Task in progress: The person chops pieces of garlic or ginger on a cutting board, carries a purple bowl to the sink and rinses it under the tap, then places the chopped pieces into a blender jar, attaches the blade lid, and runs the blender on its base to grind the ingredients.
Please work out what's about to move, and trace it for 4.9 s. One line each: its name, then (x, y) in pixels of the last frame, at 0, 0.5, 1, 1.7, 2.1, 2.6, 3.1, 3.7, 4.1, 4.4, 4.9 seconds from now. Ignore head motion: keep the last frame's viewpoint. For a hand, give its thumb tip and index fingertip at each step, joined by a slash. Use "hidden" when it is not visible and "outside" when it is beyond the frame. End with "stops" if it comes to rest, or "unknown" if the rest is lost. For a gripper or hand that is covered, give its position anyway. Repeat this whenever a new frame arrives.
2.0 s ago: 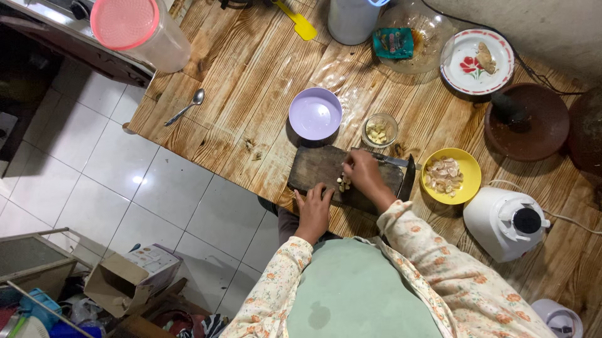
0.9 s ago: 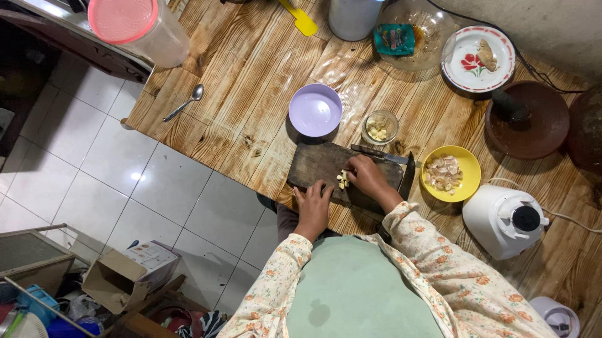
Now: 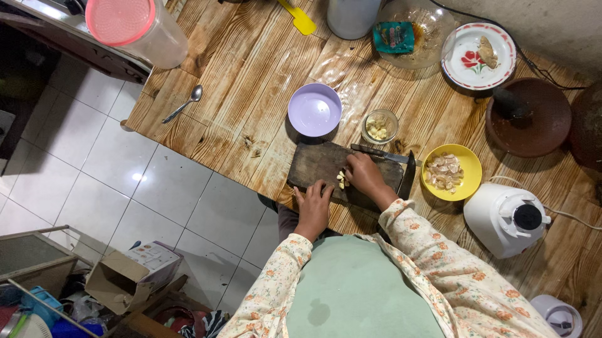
chopped garlic piece: (344, 173) (388, 135) hidden hidden hidden hidden hidden hidden hidden hidden hidden
chopped garlic piece: hidden (347, 177) (347, 177) (349, 176) (363, 155) (384, 127) hidden hidden hidden hidden hidden
chopped garlic piece: hidden hidden hidden hidden (340, 172) (340, 172) (340, 172) (340, 170) (340, 169) (354, 157) (382, 132)
right hand: (346, 170)/(347, 164) (383, 129)/(383, 126) (356, 169)/(356, 166) (351, 182)/(350, 172) (363, 161)/(363, 155) (383, 126)/(386, 120) (353, 169)/(352, 165) (342, 174)/(344, 167) (345, 174)/(344, 164) (348, 167)/(350, 162) (376, 125)/(377, 120)

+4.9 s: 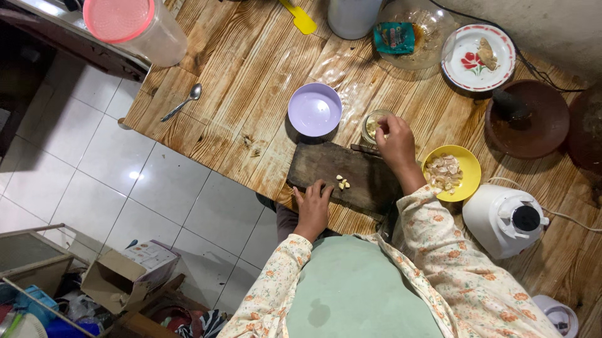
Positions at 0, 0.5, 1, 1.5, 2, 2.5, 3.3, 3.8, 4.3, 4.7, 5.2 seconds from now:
chopped garlic piece: (340, 177) (340, 176) (339, 178) (340, 176) (389, 133) hidden hidden hidden hidden hidden hidden
chopped garlic piece: (344, 181) (344, 181) (344, 181) (344, 181) (344, 181) (347, 181) (345, 176) (387, 135) hidden hidden hidden
right hand: (378, 129)/(380, 124) (342, 180)/(346, 173) (341, 180)/(344, 174) (341, 174)/(345, 172) (382, 125)/(383, 123) (348, 181)/(352, 176) (346, 175)/(348, 172) (379, 128)/(381, 125) (351, 176)/(350, 172) (345, 189)/(349, 181) (349, 178)/(353, 176)

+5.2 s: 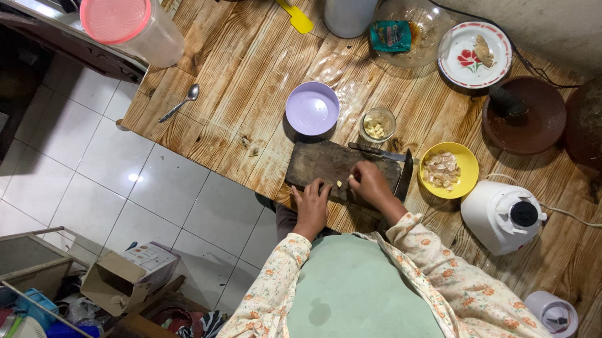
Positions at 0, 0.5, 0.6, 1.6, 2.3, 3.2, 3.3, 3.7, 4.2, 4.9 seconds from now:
purple plastic bowl: (312, 108) (312, 108) (312, 108) (312, 108) (312, 108) (312, 108) (312, 108) (312, 108) (347, 126) (331, 207)
chopped garlic piece: (352, 177) (388, 127) hidden hidden hidden hidden hidden hidden hidden hidden
chopped garlic piece: (339, 184) (339, 184) (339, 184) (344, 187) (381, 138) hidden hidden hidden hidden hidden
left hand: (322, 203)/(328, 186) (323, 204)/(330, 187) (324, 203)/(330, 187) (328, 203)/(334, 188) (329, 202)/(334, 186) (337, 200)/(338, 185) (335, 194)/(334, 181) (317, 144)/(299, 136) (328, 146)/(313, 134) (322, 212)/(310, 194)
right hand: (350, 179)/(354, 177) (385, 128)/(391, 124) (388, 127)/(392, 122) (344, 191)/(348, 183) (378, 141)/(380, 136) (390, 133)/(404, 121) (389, 132)/(404, 119) (378, 156)/(381, 148) (383, 162)/(383, 155) (365, 199)/(367, 185)

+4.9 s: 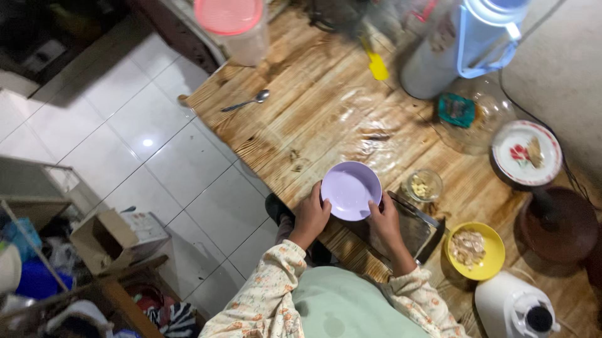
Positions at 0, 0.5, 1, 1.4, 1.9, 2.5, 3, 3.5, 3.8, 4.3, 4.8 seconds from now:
purple plastic bowl: (351, 191) (266, 218) (119, 209) (29, 160) outside outside outside outside outside outside outside
left hand: (328, 199)/(320, 179) (269, 226)/(258, 209) (162, 222)/(151, 209) (101, 187)/(88, 178) (54, 154)/(44, 150) outside outside outside outside outside outside
right hand: (369, 199)/(373, 187) (313, 215)/(316, 201) (209, 200)/(211, 186) (147, 159)/(149, 148) (100, 127)/(105, 118) (39, 112)/(47, 106) (13, 105)/(23, 100) outside/(8, 94) outside outside (44, 54)/(61, 47)

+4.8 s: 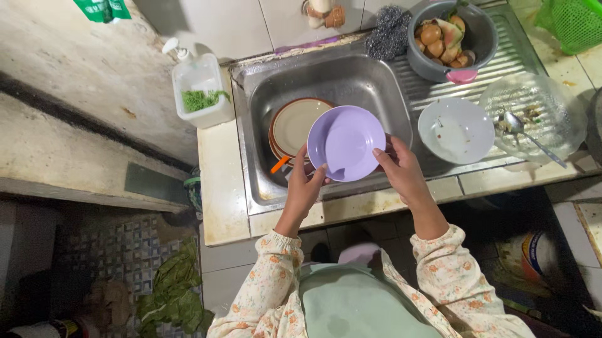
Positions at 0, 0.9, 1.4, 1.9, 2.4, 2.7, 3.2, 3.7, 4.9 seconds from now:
purple plastic bowl: (346, 144) (361, 144) (366, 140) (360, 137) (332, 130) (335, 130) (377, 145) (373, 144) (279, 189)
orange-brown tap handle: (334, 17) (396, 51) (431, 51) (431, 51) (431, 51) (431, 51) (456, 57) (432, 48) (200, 84)
left hand: (324, 165)/(310, 142) (338, 161)/(324, 145) (344, 155)/(333, 140) (343, 157)/(323, 138) (335, 161)/(307, 128) (336, 159)/(308, 137) (356, 162)/(358, 155) (353, 160)/(355, 154) (261, 215)/(266, 204)
right hand: (375, 150)/(377, 136) (385, 71)/(382, 54) (388, 112)/(386, 101) (360, 157)/(355, 156) (368, 131)/(366, 127) (405, 88)/(408, 76) (421, 70)/(424, 50) (408, 68)/(410, 46) (329, 174)/(326, 158)

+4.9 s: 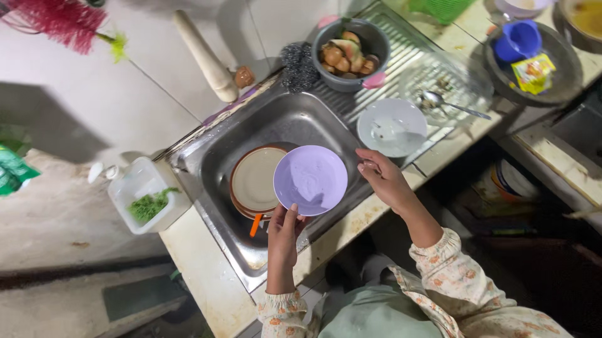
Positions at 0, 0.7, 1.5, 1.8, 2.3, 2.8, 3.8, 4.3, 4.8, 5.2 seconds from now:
purple plastic bowl: (310, 180) (257, 139) (339, 138) (363, 162) (414, 194) (480, 253) outside outside outside outside
left hand: (293, 204)/(297, 196) (233, 156)/(243, 148) (314, 121)/(324, 128) (346, 137)/(353, 146) (401, 166)/(408, 174) (467, 222)/(463, 228) outside outside outside outside
right hand: (360, 168)/(357, 153) (299, 148)/(300, 139) (338, 175)/(349, 171) (346, 193)/(359, 194) (391, 221)/(402, 226) (461, 286)/(472, 287) outside outside outside outside

